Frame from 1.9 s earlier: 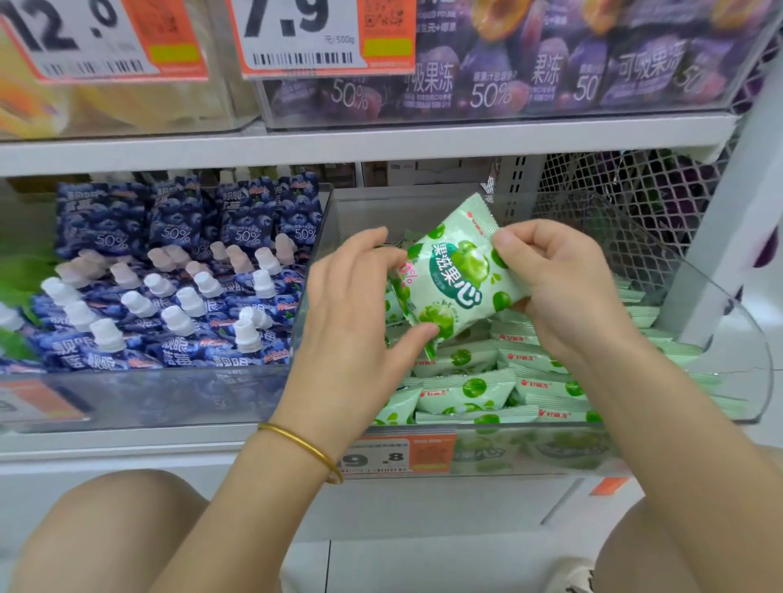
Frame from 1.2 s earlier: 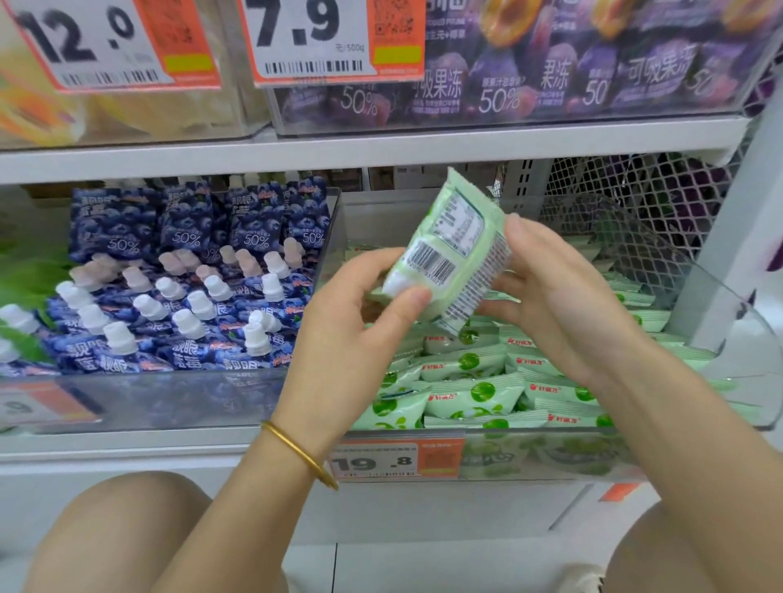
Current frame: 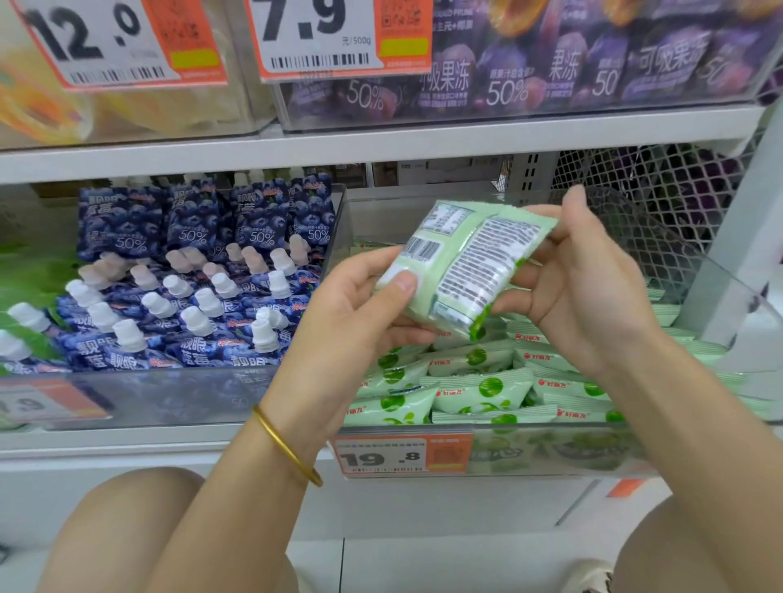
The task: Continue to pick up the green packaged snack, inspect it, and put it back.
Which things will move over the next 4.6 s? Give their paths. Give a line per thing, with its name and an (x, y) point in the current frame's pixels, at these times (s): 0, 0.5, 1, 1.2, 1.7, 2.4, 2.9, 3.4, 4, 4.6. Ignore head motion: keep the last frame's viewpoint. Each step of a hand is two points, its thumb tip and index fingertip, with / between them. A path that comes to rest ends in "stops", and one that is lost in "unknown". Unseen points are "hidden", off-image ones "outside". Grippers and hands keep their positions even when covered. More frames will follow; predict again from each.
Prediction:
green apple candy packet: (467, 263) (489, 261) (493, 303) (502, 321) (458, 361) (471, 371) stops
green apple candy packet: hidden hidden hidden hidden hidden (454, 357) (460, 355) (468, 341) (472, 273) (474, 274)
left hand: (416, 276)/(425, 252) (402, 278)/(409, 271) (421, 352)/(424, 334) (416, 351)/(425, 337) (410, 343)/(429, 335) (443, 351)/(445, 361) (438, 354)/(434, 362) (437, 351)/(431, 356) (423, 287)/(416, 273) (474, 322)/(435, 266)
right hand: (546, 191)/(501, 218) (501, 259)/(507, 222) (498, 292)/(496, 272) (496, 316)/(486, 289) (449, 369)/(445, 338) (463, 345)/(464, 343) (447, 339)/(457, 337) (459, 306)/(474, 314) (504, 215)/(504, 225) (481, 240)/(477, 228)

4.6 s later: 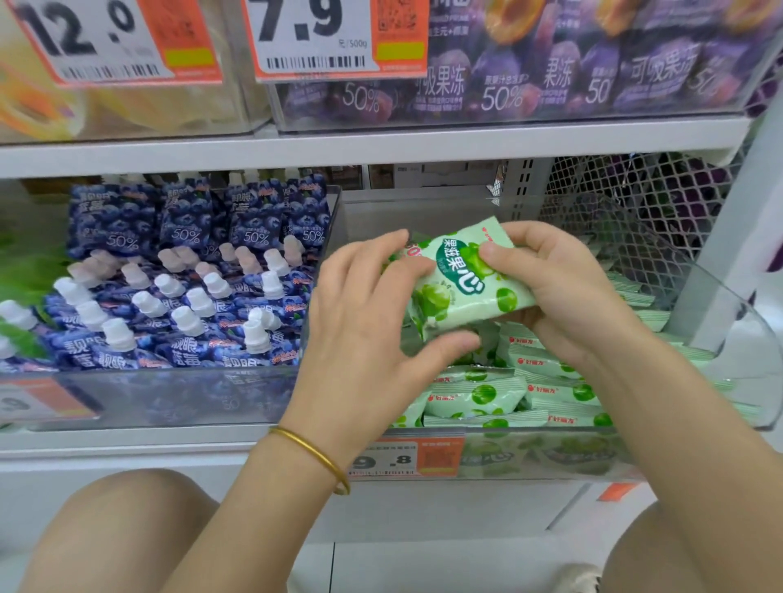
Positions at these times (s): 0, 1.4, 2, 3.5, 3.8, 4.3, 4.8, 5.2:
green apple candy packet: (467, 278) (457, 253) (473, 244) (454, 355) (458, 352) (447, 361) (462, 356) (462, 356)
green apple candy packet: hidden hidden hidden hidden hidden (438, 339) (447, 338) (465, 291)
left hand: (466, 325)/(428, 268) (429, 287)/(422, 255) (387, 272)/(396, 260) (447, 349)/(444, 339) (444, 345)/(435, 338) (398, 326)/(419, 303) (394, 324)/(413, 298) (400, 325)/(405, 280)
right hand: (474, 244)/(471, 232) (481, 245)/(460, 236) (490, 262)/(491, 244) (452, 352)/(446, 337) (443, 357)/(446, 333) (429, 353)/(426, 343) (438, 335)/(443, 322) (466, 253)/(468, 254)

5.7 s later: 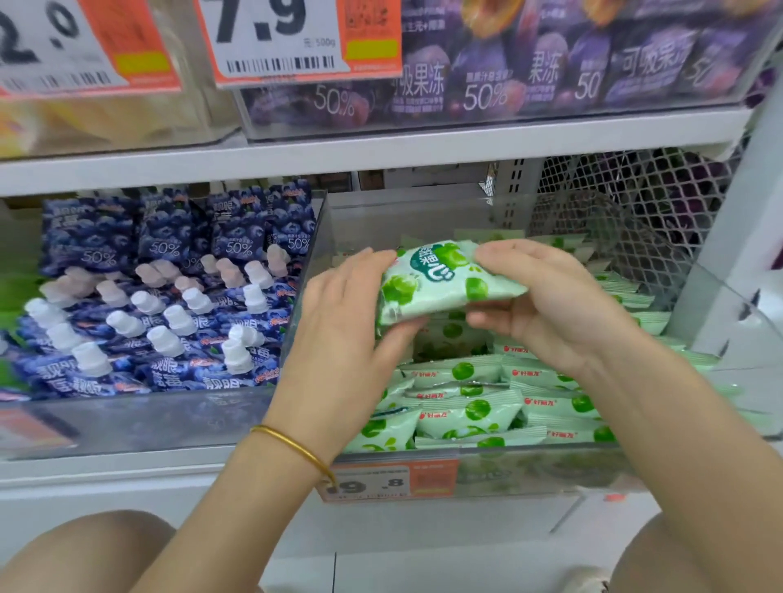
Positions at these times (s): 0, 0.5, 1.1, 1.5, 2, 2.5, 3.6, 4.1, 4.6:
green apple candy packet: (448, 279) (444, 268) (444, 266) (444, 265) (442, 266) (433, 281) (463, 311) (449, 335) (438, 350)
left hand: (433, 310)/(405, 258) (442, 320)/(444, 282) (442, 324)/(445, 278) (436, 320)/(434, 255) (436, 311)/(426, 230) (415, 280)/(398, 238) (390, 340)/(402, 314) (387, 337)/(397, 329) (372, 337)/(377, 335)
right hand: (471, 244)/(471, 253) (472, 238)/(462, 228) (469, 240)/(468, 224) (465, 242)/(475, 211) (464, 244)/(465, 205) (431, 278)/(451, 212) (470, 278)/(461, 267) (438, 307)/(434, 299) (426, 349)/(419, 327)

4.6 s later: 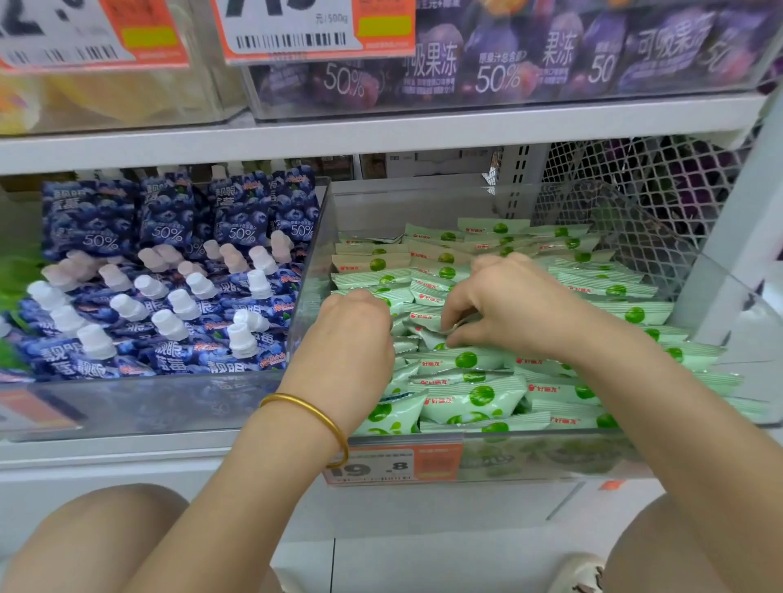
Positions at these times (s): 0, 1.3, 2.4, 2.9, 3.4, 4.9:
green apple candy packet: (428, 317) (444, 308) (437, 253) (406, 245) (433, 243) (479, 258)
left hand: (377, 323)/(381, 322) (396, 314)/(392, 285) (419, 294)/(402, 227) (395, 285)/(407, 243) (427, 313)/(412, 225) (389, 288)/(385, 245)
right hand: (431, 336)/(423, 314) (436, 285)/(443, 290) (467, 211)/(459, 220) (462, 200)/(440, 216) (460, 214)/(452, 227) (480, 231)/(492, 215)

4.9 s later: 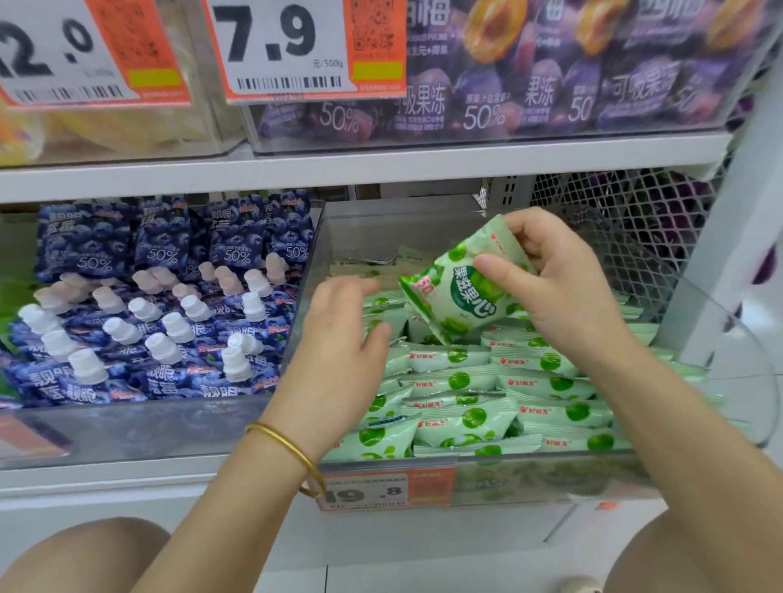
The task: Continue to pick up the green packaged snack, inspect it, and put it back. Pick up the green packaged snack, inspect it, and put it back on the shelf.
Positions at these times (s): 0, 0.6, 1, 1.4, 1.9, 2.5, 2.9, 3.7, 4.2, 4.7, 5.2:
green apple candy packet: (470, 282) (428, 323) (435, 330) (435, 338) (432, 341) (444, 337) stops
green apple candy packet: hidden hidden hidden (423, 313) (423, 313) (437, 314) (437, 306) (425, 275) (431, 269) (413, 269) (434, 269)
left hand: (383, 312)/(379, 269) (399, 339)/(393, 313) (401, 336)/(394, 306) (398, 332)/(387, 293) (398, 331)/(386, 291) (398, 332)/(387, 288) (398, 329)/(384, 276) (412, 315)/(393, 255) (416, 319)/(391, 270) (430, 317)/(429, 279) (441, 333)/(426, 261)
right hand: (471, 257)/(482, 242) (408, 322)/(400, 289) (433, 329)/(426, 297) (435, 340)/(430, 319) (420, 352)/(411, 331) (452, 310)/(452, 302) (453, 282)/(451, 288) (459, 246)/(451, 262) (463, 243)/(454, 250) (452, 245)/(449, 233) (454, 243)/(455, 224)

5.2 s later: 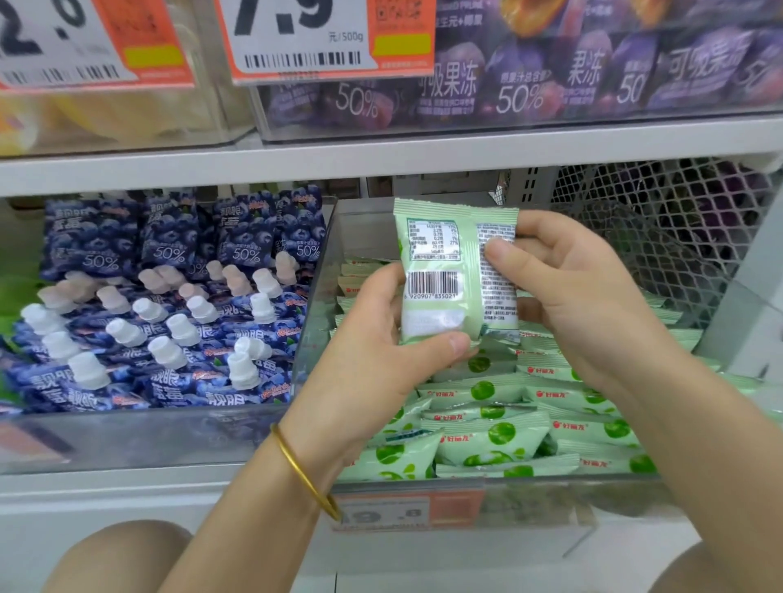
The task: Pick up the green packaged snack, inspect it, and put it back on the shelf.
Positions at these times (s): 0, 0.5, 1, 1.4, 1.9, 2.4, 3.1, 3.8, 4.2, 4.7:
green apple candy packet: (458, 270) (456, 269) (467, 277) (492, 256) (469, 298) (450, 321) (463, 327) stops
green apple candy packet: hidden hidden hidden hidden hidden hidden (450, 300) (462, 276) (444, 262) (445, 257)
left hand: (465, 340)/(449, 262) (465, 333)/(452, 257) (401, 286)/(405, 263) (409, 299)/(406, 260) (424, 338)/(416, 306) (421, 339)/(412, 316) (419, 337)/(408, 316) (454, 347)/(451, 312) (439, 309)/(407, 229) (419, 299)/(420, 271)
right hand: (480, 242)/(479, 221) (484, 241)/(477, 226) (480, 286)/(475, 216) (495, 252)/(507, 239) (461, 294)/(477, 277) (455, 319)/(454, 305) (457, 287)/(458, 288) (471, 228)/(468, 234) (486, 217)/(480, 223) (506, 221)/(509, 232)

